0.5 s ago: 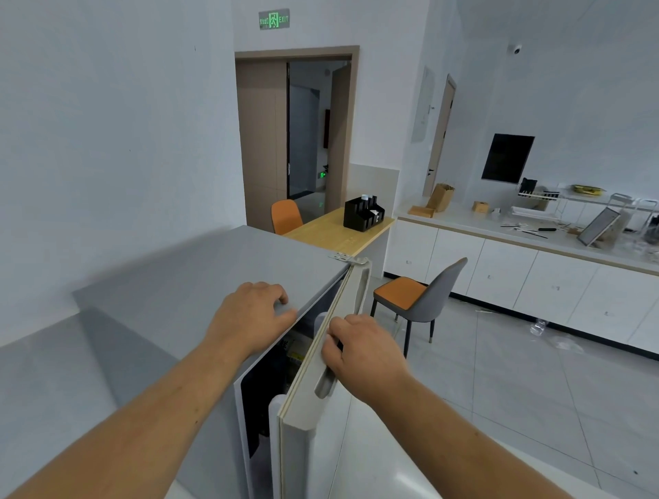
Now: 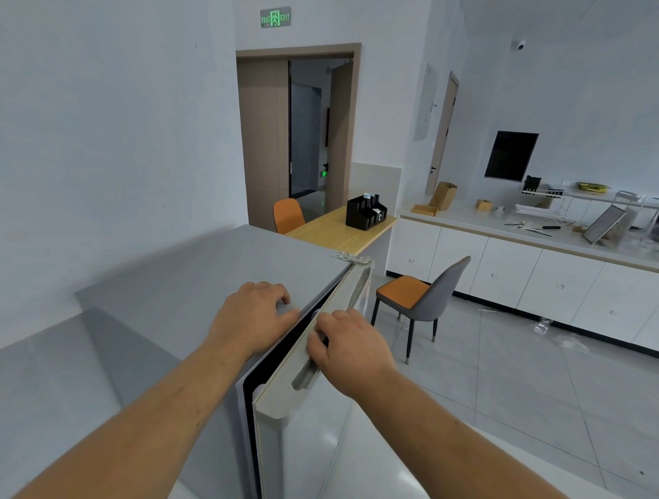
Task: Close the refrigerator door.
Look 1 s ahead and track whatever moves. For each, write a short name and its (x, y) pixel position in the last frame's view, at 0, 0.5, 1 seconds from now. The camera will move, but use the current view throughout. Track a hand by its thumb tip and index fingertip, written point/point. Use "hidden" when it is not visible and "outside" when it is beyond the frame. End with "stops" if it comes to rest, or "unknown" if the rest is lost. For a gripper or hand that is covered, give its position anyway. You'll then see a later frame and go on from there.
gray mini refrigerator door: (314, 381) (304, 375) (299, 373)
right hand: (313, 330)/(323, 343) (303, 325)/(313, 336) (298, 322)/(306, 333)

